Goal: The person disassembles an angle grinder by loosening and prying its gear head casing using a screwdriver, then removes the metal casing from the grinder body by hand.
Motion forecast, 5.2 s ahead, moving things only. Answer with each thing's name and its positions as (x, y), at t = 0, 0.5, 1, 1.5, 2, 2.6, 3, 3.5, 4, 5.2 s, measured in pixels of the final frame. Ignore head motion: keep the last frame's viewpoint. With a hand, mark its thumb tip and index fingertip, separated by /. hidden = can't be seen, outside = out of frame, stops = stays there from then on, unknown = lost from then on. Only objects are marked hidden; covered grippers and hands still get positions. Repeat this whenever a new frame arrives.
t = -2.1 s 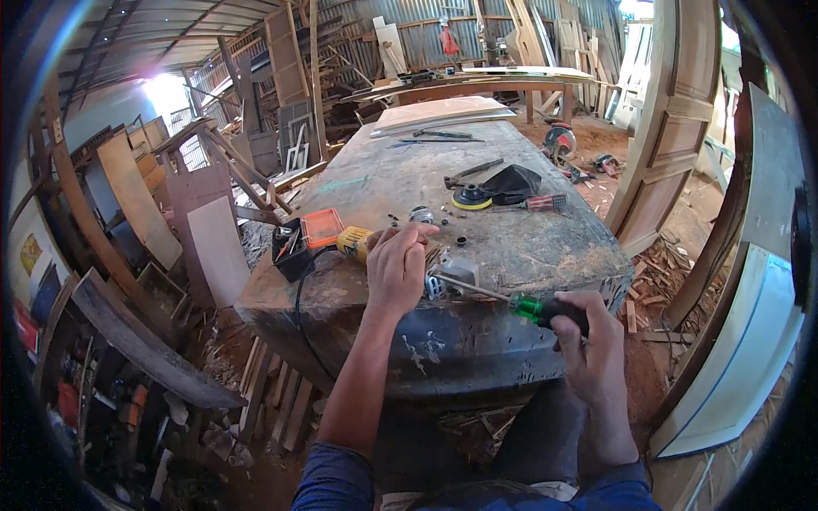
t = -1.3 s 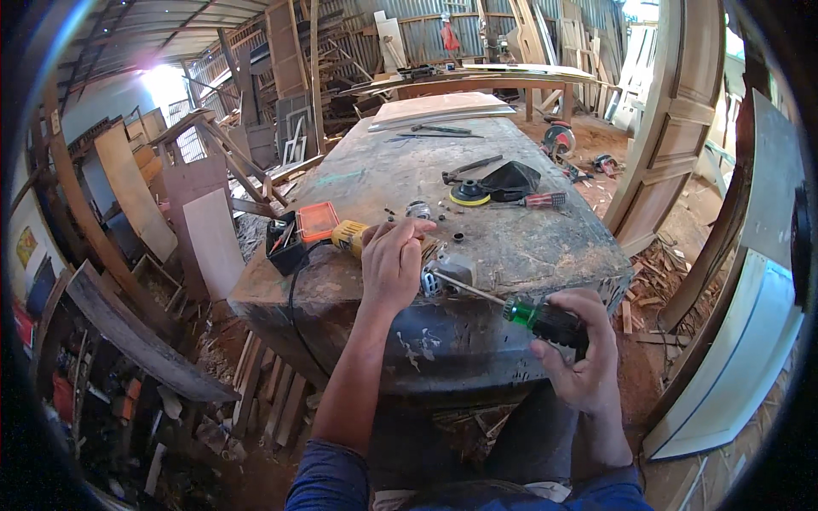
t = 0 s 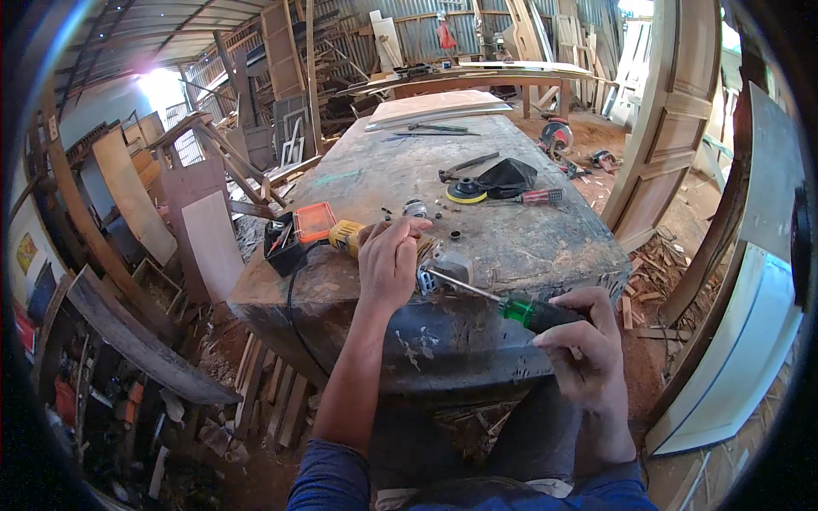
green and black handled screwdriver: (514, 308) (519, 303) (521, 300) (524, 299) (524, 299) (597, 303) (591, 299) (526, 275) (527, 271) (509, 279)
yellow angle grinder: (390, 247) (389, 247) (392, 248) (389, 247) (389, 247) (389, 247) (389, 247) (403, 258) stops
left hand: (407, 241)/(422, 225) (406, 239)/(421, 225) (411, 238)/(422, 226) (420, 275)/(429, 258) (427, 271)/(426, 258) (460, 273)/(448, 258) (495, 240)/(494, 227) (428, 235)/(432, 237) stops
right hand: (536, 341)/(551, 307) (539, 331)/(554, 300) (541, 327)/(561, 294) (551, 314)/(568, 273) (547, 321)/(562, 281) (615, 326)/(632, 304) (609, 316)/(621, 299) (548, 291)/(563, 272) (546, 287)/(558, 269) (521, 295)/(515, 276)

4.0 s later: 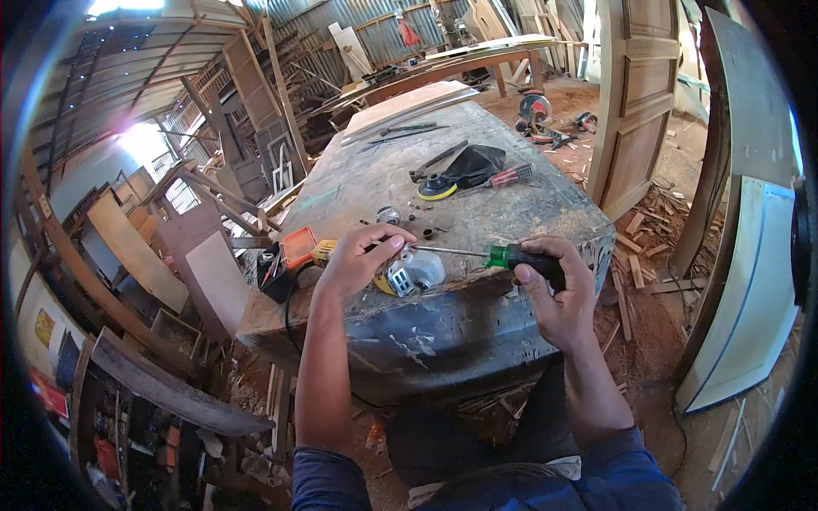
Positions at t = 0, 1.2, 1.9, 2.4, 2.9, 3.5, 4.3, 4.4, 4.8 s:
green and black handled screwdriver: (497, 257) (481, 268) (490, 254) (483, 251) (488, 230) (495, 256) (489, 259) (491, 259) (493, 251)
left hand: (402, 241)/(412, 243) (402, 242)/(409, 244) (403, 241)/(408, 242) (403, 239)/(408, 242) (425, 242)/(423, 244) (411, 229)/(426, 225) (386, 234)/(400, 226) stops
right hand: (519, 270)/(530, 249) (493, 283)/(489, 263) (486, 271)/(508, 275) (490, 262)/(491, 244) (501, 234)/(514, 210) (526, 266)/(531, 248) (516, 279)/(514, 258) (517, 272)/(517, 248) (523, 268)/(525, 244)

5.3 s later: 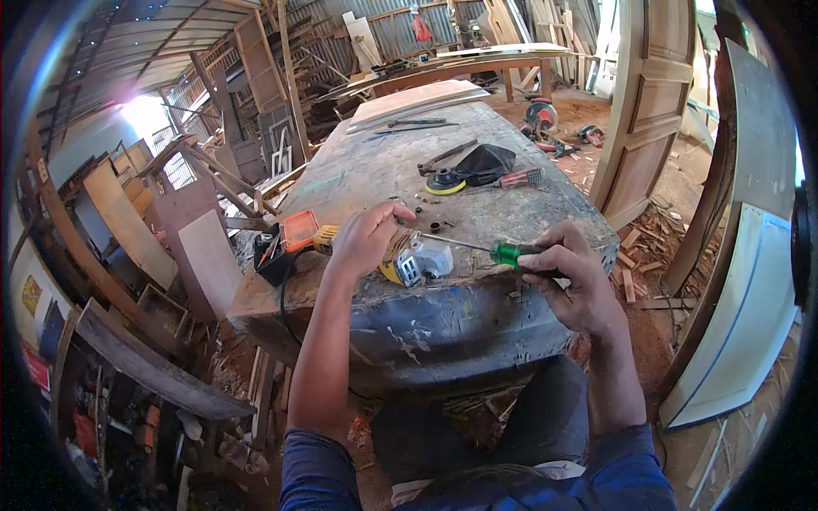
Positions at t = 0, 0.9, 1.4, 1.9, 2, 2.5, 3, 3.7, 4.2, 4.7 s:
right hand: (527, 279)/(531, 250) (534, 267)/(540, 249) (534, 268)/(539, 246) (530, 270)/(535, 247) (532, 277)/(536, 255) (533, 271)/(534, 245) (532, 264)/(540, 243) stops

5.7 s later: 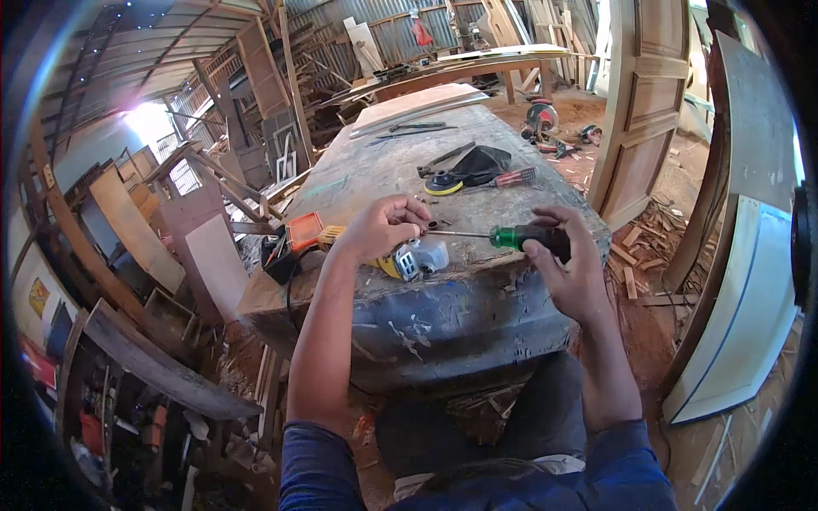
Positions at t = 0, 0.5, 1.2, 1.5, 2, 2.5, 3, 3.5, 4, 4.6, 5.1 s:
green and black handled screwdriver: (501, 236) (559, 241) (490, 293) (491, 290) (492, 289) (489, 295) (494, 295) (484, 321) (476, 293) (477, 298) (487, 305)
left hand: (417, 229)/(426, 218) (455, 218)/(456, 207) (387, 221)/(392, 227) stops
right hand: (528, 249)/(541, 212) (591, 250)/(600, 228) (514, 310)/(528, 289) (515, 307)/(529, 287) (515, 306)/(528, 284) (509, 301)/(521, 280) (519, 308)/(521, 287) (487, 308)/(482, 299) (485, 309)/(478, 289) (480, 317)/(485, 308) (495, 327)/(471, 279)

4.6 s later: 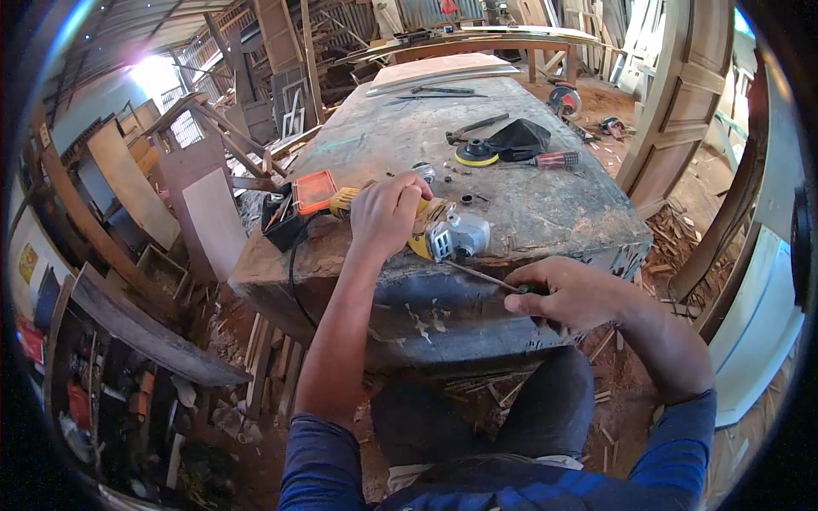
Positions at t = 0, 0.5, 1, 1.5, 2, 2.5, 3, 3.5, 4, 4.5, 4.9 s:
green and black handled screwdriver: (511, 289) (524, 298) (515, 281) (535, 285) (534, 286) (530, 289) (535, 288) (534, 284) (529, 284) stops
right hand: (514, 312)/(516, 299) (531, 325)/(508, 267) (538, 314)/(520, 280) (566, 267)/(571, 260) (629, 268)/(595, 288) (623, 276)/(592, 301) (632, 283)/(583, 290) (577, 283)/(561, 277) (555, 323)/(541, 279) (544, 321)/(530, 270) (537, 310)/(528, 269)

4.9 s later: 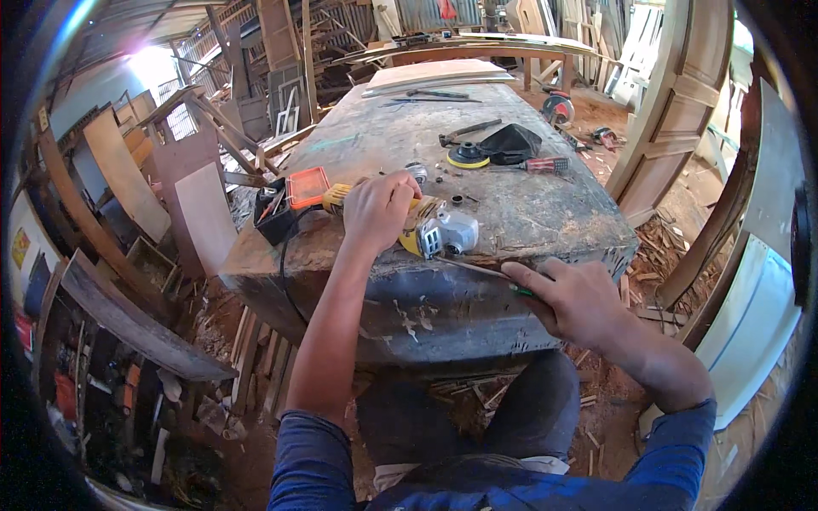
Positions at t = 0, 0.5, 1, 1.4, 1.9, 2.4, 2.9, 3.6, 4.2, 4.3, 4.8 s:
green and black handled screwdriver: (514, 282) (499, 272) (498, 273) (520, 278) (515, 295) (516, 289) (522, 288) (519, 288) (517, 281) stops
left hand: (404, 189)/(409, 195) (405, 190)/(410, 196) (404, 190)/(410, 195) (458, 265)/(455, 253) (464, 272)/(459, 260) (401, 192)/(409, 197) stops
right hand: (523, 309)/(514, 269) (515, 310)/(508, 274) (516, 305)/(503, 279) (521, 295)/(517, 252) (531, 292)/(523, 300) (531, 317)/(527, 281) (563, 288)/(562, 280) (545, 316)/(549, 294) (543, 314)/(553, 288) (545, 302)/(553, 282) (547, 297)/(555, 281)

